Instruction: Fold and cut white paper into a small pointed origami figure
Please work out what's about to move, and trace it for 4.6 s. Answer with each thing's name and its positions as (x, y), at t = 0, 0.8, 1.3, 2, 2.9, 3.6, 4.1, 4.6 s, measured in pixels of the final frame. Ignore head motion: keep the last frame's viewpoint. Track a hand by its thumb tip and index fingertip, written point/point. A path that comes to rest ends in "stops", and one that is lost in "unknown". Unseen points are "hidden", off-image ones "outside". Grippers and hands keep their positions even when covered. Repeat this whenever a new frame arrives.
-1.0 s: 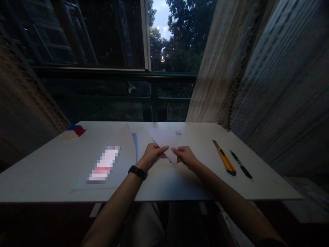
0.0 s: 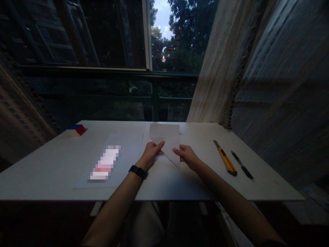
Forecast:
folded white paper sheet: (168, 141) (163, 137) (163, 138) (161, 137) (165, 142) (173, 147) (175, 141) (173, 138)
left hand: (166, 142)/(165, 146) (170, 147)/(168, 149) (161, 140)/(158, 143) (151, 136)/(147, 137) (153, 135)/(150, 136) (164, 143)/(159, 147) (174, 157)/(170, 158) (169, 147)/(166, 149)
right hand: (173, 150)/(171, 150) (171, 157)/(172, 150) (170, 158)/(171, 151) (170, 161)/(169, 153) (173, 151)/(170, 151) (178, 150)/(179, 152) (179, 143)/(177, 143) (176, 148)/(173, 146)

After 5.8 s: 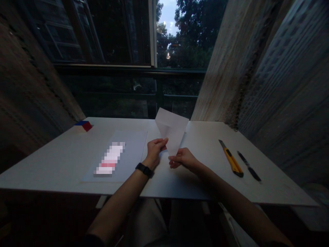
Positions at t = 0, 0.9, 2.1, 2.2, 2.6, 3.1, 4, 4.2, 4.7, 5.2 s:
folded white paper sheet: (172, 130) (165, 139) (178, 156) (178, 155) (182, 155) (182, 155) (177, 150) (172, 154) (168, 149) (178, 140)
left hand: (168, 139)/(166, 142) (150, 131)/(148, 132) (170, 148)/(170, 145) (169, 147)/(169, 147) (168, 147)/(167, 145) (168, 149)/(168, 149) (165, 138)/(168, 141) (168, 141)/(166, 143) (167, 137)/(165, 136) (180, 142)/(178, 138)
right hand: (169, 159)/(170, 159) (170, 166)/(172, 166) (181, 152)/(178, 149) (182, 152)/(178, 148) (184, 149)/(181, 144) (186, 150)/(181, 144) (186, 151)/(179, 141) (181, 155)/(173, 145) (181, 146)/(177, 133) (181, 136)/(178, 132)

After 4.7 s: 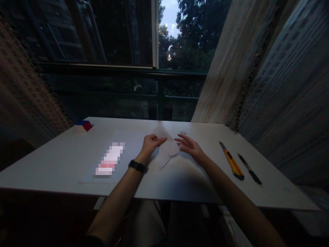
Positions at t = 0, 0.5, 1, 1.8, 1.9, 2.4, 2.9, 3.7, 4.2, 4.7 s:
folded white paper sheet: (168, 150) (178, 141) (177, 141) (178, 142) (178, 143) (179, 144) (175, 157) (173, 158) stops
left hand: (167, 138)/(165, 137) (180, 143)/(178, 139) (173, 143)/(174, 141) (176, 145)/(177, 142) (176, 145)/(177, 142) (177, 145)/(177, 145) (181, 150)/(179, 150) (177, 149)/(176, 149) (175, 144)/(171, 152) (167, 136)/(168, 146)
right hand: (181, 147)/(178, 134) (181, 137)/(179, 133) (181, 141)/(179, 137) (183, 139)/(183, 138) (184, 138)/(184, 137) (186, 136)/(185, 135) (182, 136)/(181, 140) (176, 141)/(180, 147) (175, 142)/(178, 149) (175, 143)/(176, 148)

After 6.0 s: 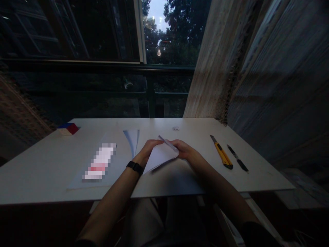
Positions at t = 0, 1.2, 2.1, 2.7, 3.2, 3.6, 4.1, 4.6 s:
folded white paper sheet: (162, 154) (159, 150) (159, 149) (159, 152) (157, 155) (157, 155) stops
left hand: (164, 143)/(166, 144) (162, 140)/(164, 142) (161, 140)/(162, 143) (161, 140)/(159, 144) (161, 140)/(162, 137) (159, 139)/(161, 137) (159, 138)/(160, 136) (158, 137)/(158, 134)

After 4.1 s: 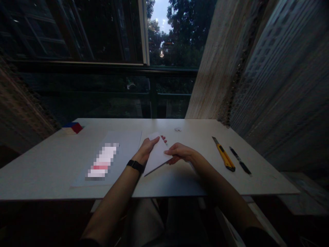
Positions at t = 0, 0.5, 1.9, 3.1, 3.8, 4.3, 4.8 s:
folded white paper sheet: (158, 155) (157, 154) (161, 156) (161, 154) (165, 156) stops
left hand: (161, 138)/(163, 136) (160, 137)/(161, 135) (163, 140)/(161, 138) (161, 137)/(161, 136) (170, 161)/(167, 159) (170, 164)/(165, 161) (171, 160)/(164, 158)
right hand: (164, 153)/(167, 159) (164, 151)/(168, 158) (164, 145)/(167, 149) (166, 144)/(167, 147) (173, 158)/(177, 157) (177, 155)/(169, 142) (174, 155)/(168, 141)

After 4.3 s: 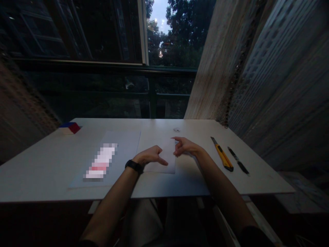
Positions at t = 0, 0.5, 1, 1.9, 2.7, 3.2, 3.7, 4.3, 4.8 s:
folded white paper sheet: (166, 158) (166, 158) (165, 161) (165, 164) (164, 161) (163, 159) (166, 166) (162, 152) (173, 150)
left hand: (169, 164)/(164, 161) (170, 161)/(163, 158) (171, 158)/(160, 158) (171, 161)/(160, 158) (170, 157)/(162, 158) (169, 148)/(167, 149) (164, 143)/(162, 143) (153, 135)/(150, 136) (164, 142)/(161, 142)
right hand: (176, 155)/(168, 142) (173, 155)/(167, 141) (173, 152)/(168, 141) (172, 148)/(170, 140) (170, 145)/(170, 138) (167, 142)/(170, 145) (166, 151)/(167, 152) (181, 145)/(179, 146) (174, 142)/(178, 145)

